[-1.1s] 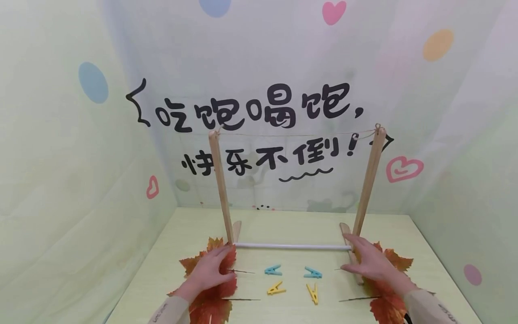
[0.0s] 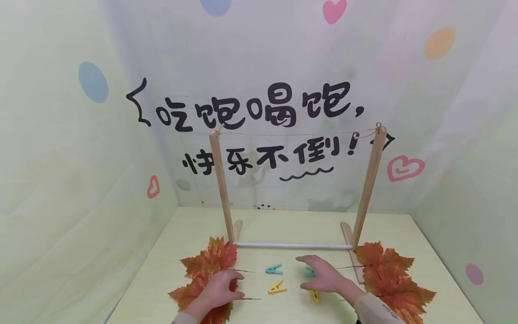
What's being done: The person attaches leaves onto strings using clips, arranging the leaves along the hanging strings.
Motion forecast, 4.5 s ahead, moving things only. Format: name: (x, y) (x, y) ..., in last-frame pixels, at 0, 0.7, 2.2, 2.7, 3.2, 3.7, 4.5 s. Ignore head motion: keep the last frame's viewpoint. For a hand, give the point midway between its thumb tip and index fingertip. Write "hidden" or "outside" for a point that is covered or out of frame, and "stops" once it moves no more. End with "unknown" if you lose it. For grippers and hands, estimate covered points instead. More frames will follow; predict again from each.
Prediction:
red-orange maple leaf: (199, 299) (199, 299) (197, 292) (196, 292) (209, 296) (215, 281) (226, 247)
yellow clothespin: (277, 288) (277, 288) (277, 287) (279, 285) (282, 274) (285, 259) (292, 233)
left hand: (237, 285) (242, 296) (238, 295) (238, 284) (239, 270) (239, 255) (237, 214)
right hand: (290, 270) (275, 279) (272, 286) (275, 284) (277, 272) (280, 257) (288, 233)

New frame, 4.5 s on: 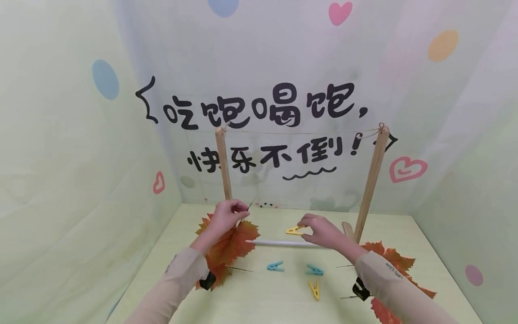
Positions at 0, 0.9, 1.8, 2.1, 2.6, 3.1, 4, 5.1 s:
red-orange maple leaf: (232, 241) (248, 201) (248, 182) stops
yellow clothespin: (295, 231) (297, 214) (294, 199) (289, 186) (281, 168) (275, 153) (260, 132) (254, 129)
left hand: (241, 211) (241, 168) (238, 147) stops
right hand: (290, 231) (294, 213) (291, 200) (286, 187) (281, 168) (273, 154) (257, 133) (252, 128)

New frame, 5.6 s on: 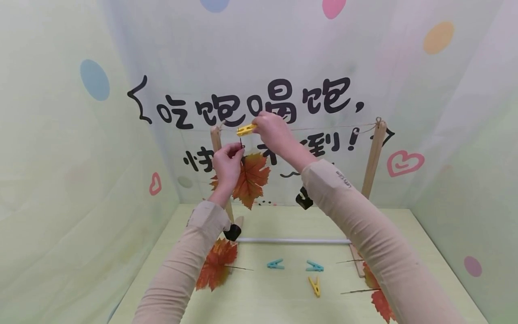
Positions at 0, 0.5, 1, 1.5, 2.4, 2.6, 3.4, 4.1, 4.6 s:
left hand: (235, 146) (234, 147) (235, 147) (231, 150) (235, 197) (236, 210) (235, 255) (234, 266) (234, 266)
right hand: (244, 129) (244, 128) (248, 129) (261, 142) (286, 187) (287, 199) (285, 238) (276, 254) (274, 256)

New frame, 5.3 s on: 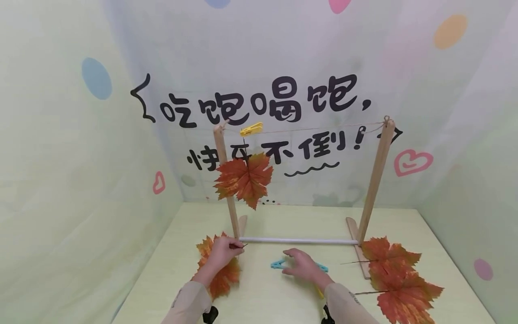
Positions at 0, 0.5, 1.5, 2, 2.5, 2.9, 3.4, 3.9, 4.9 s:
red-orange maple leaf: (219, 268) (231, 272) (251, 262) (261, 251) (266, 237) (266, 227) (272, 210) (280, 196) (278, 180)
blue clothespin: (278, 265) (278, 265) (290, 256) (297, 235) (304, 216) (309, 200) (314, 179) (313, 162) (301, 140)
left hand: (236, 248) (235, 240) (246, 232) (253, 223) (259, 210) (263, 198) (269, 178) (275, 164) (273, 148)
right hand: (274, 260) (275, 264) (288, 254) (295, 235) (303, 216) (307, 199) (314, 178) (313, 161) (300, 138)

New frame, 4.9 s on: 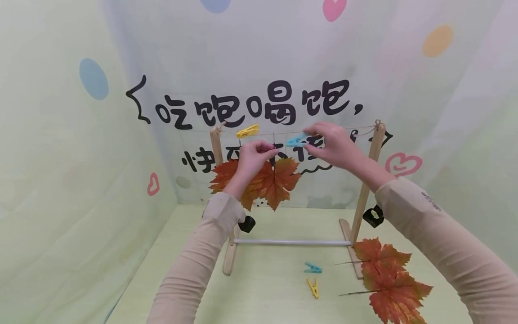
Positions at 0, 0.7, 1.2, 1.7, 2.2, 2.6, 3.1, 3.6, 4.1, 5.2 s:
blue clothespin: (296, 142) (286, 130) (282, 129) (281, 131) stops
left hand: (268, 150) (268, 148) (267, 148) (266, 148) (266, 147) (266, 148) (263, 150) (259, 153) (260, 159) (300, 206)
right hand: (295, 140) (286, 127) (282, 127) (280, 128) (277, 130) (278, 128) (283, 133) (292, 143) (307, 167) (339, 214)

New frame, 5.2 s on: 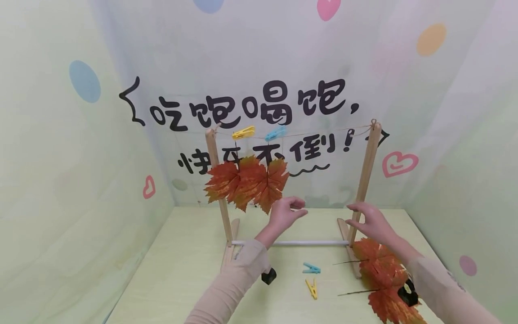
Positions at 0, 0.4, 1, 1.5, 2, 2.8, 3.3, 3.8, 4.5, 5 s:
red-orange maple leaf: (392, 298) (392, 298) (392, 298) (392, 298) (392, 298) (393, 295) (391, 294) (385, 291) (368, 285) (347, 269)
left hand: (298, 207) (309, 225) (323, 250) (334, 272) (337, 287) (339, 293) (336, 286) (334, 274) (324, 259) (318, 247)
right hand: (337, 214) (345, 225) (347, 237) (351, 241) (347, 245) (347, 249) (347, 246) (348, 242) (346, 235) (342, 228)

